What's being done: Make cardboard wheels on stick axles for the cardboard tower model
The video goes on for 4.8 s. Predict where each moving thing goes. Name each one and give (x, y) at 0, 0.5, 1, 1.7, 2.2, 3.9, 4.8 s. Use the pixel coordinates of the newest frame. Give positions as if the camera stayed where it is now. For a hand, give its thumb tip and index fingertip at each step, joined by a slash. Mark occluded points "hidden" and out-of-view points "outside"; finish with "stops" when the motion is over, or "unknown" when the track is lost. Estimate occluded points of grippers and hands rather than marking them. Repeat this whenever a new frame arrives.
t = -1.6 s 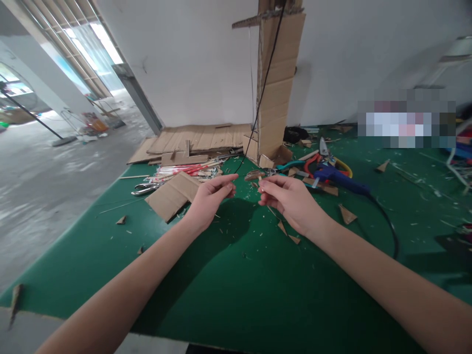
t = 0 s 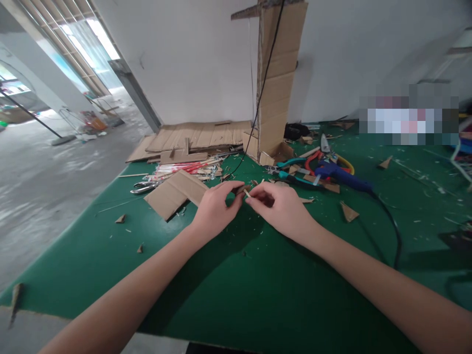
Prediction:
cardboard wheel on stick axle: (244, 189) (244, 188) (248, 186) (254, 178) (254, 174) (237, 183) (238, 183)
blue hot glue gun: (328, 170) (328, 170) (328, 170) (328, 170) (328, 170) hidden (292, 184)
left hand: (241, 195)/(246, 186) (242, 194)/(246, 186) (242, 194)/(247, 183) (238, 190)/(241, 182) (232, 184)/(237, 191) (237, 188)/(236, 182) (238, 189)/(243, 179)
right hand: (249, 200)/(250, 201) (249, 201)/(249, 202) (253, 199)/(251, 200) (263, 190)/(257, 191) (267, 182)/(263, 185) unknown

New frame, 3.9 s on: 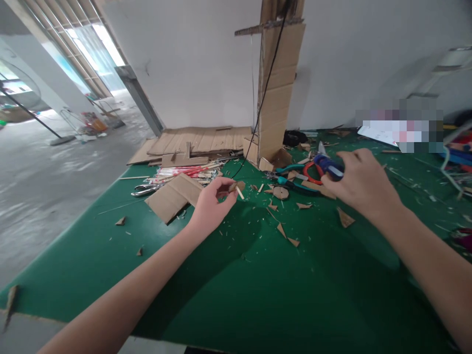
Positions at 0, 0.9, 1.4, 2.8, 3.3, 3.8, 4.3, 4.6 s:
blue hot glue gun: hidden (291, 191) (292, 192) (276, 208) (275, 210) (273, 211) (277, 205) (289, 197)
left hand: (238, 193)/(237, 187) (238, 194)/(244, 184) (237, 193)/(243, 188) (242, 192)/(243, 198) (243, 191)/(244, 196) (243, 191)/(244, 196) (235, 186)/(237, 189) (237, 189)/(239, 187)

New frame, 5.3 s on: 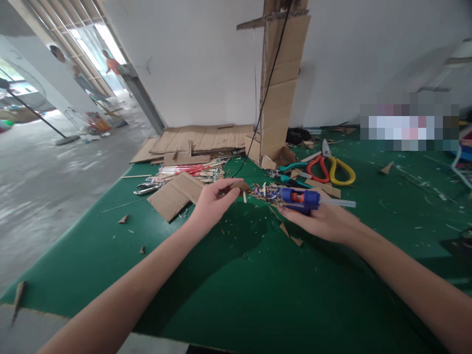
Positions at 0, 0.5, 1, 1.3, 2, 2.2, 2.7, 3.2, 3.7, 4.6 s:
blue hot glue gun: (291, 197) (295, 194) (305, 189) (294, 199) stops
left hand: (240, 190)/(244, 181) (236, 191)/(239, 183) (232, 190)/(242, 185) (238, 194)/(244, 188) (238, 196)/(244, 190) (238, 196)/(244, 188) (240, 196)/(245, 189) (238, 197)/(245, 187) (237, 198)/(244, 193) (241, 196)/(247, 191)
right hand: (280, 207)/(278, 208) (284, 206)/(285, 208) (287, 204)/(288, 204) (283, 211)/(281, 211) (284, 210)/(288, 214) (284, 211)/(287, 215) (285, 211)/(286, 214) (285, 212)/(290, 216) (285, 214)/(286, 215) (286, 211)/(291, 215)

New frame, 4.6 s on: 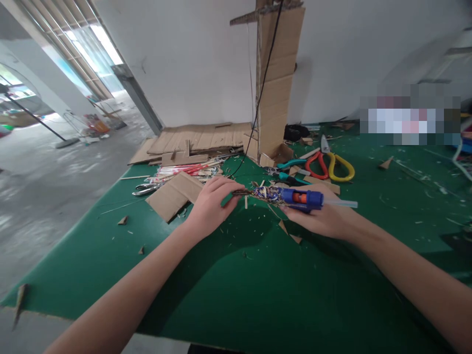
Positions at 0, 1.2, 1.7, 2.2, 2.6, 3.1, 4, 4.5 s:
cardboard wheel on stick axle: (243, 193) (241, 194) (242, 195) (241, 194) (241, 195) (241, 195) (242, 192) (253, 201)
blue hot glue gun: (293, 197) (290, 200) (290, 200) (290, 199) (291, 197) (291, 198) (292, 191) (291, 182)
left hand: (238, 195)/(244, 190) (236, 197)/(243, 190) (237, 197)/(242, 192) (236, 196)/(244, 190) (234, 197)/(243, 192) (234, 197)/(242, 191) (238, 198)/(238, 186) (251, 205)/(247, 183)
right hand: (283, 209)/(288, 213) (281, 212)/(280, 212) (282, 212)/(278, 212) (282, 212)/(281, 213) (283, 210)/(288, 214) (284, 209)/(285, 212) (280, 202)/(285, 209) (272, 189)/(273, 191)

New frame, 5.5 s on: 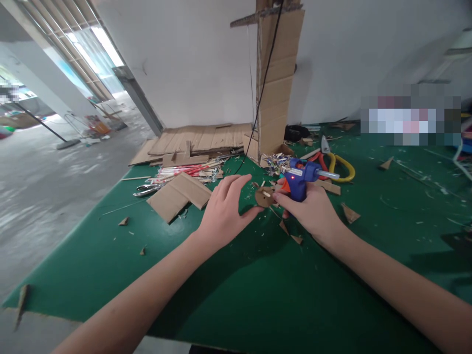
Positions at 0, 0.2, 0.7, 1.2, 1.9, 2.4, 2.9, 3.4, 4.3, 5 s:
cardboard wheel on stick axle: (265, 197) (262, 197) (256, 194) (256, 194) (249, 186) (247, 181) stops
blue hot glue gun: (296, 172) (287, 179) (296, 172) (293, 176) (299, 177) (299, 192) (282, 205) (280, 209) stops
left hand: (257, 207)/(252, 179) (256, 207)/(257, 187) (237, 200)/(244, 189) (245, 189)/(255, 184) (236, 186)/(240, 185) (235, 184)/(235, 184) stops
right hand: (274, 193)/(276, 188) (275, 193)/(277, 192) (287, 184)/(291, 183) (286, 186)/(286, 180) (285, 188)/(283, 191) (284, 204)/(283, 204) (276, 218)/(281, 212) (276, 219)/(284, 216) (281, 221)/(286, 219) (281, 221)/(288, 221)

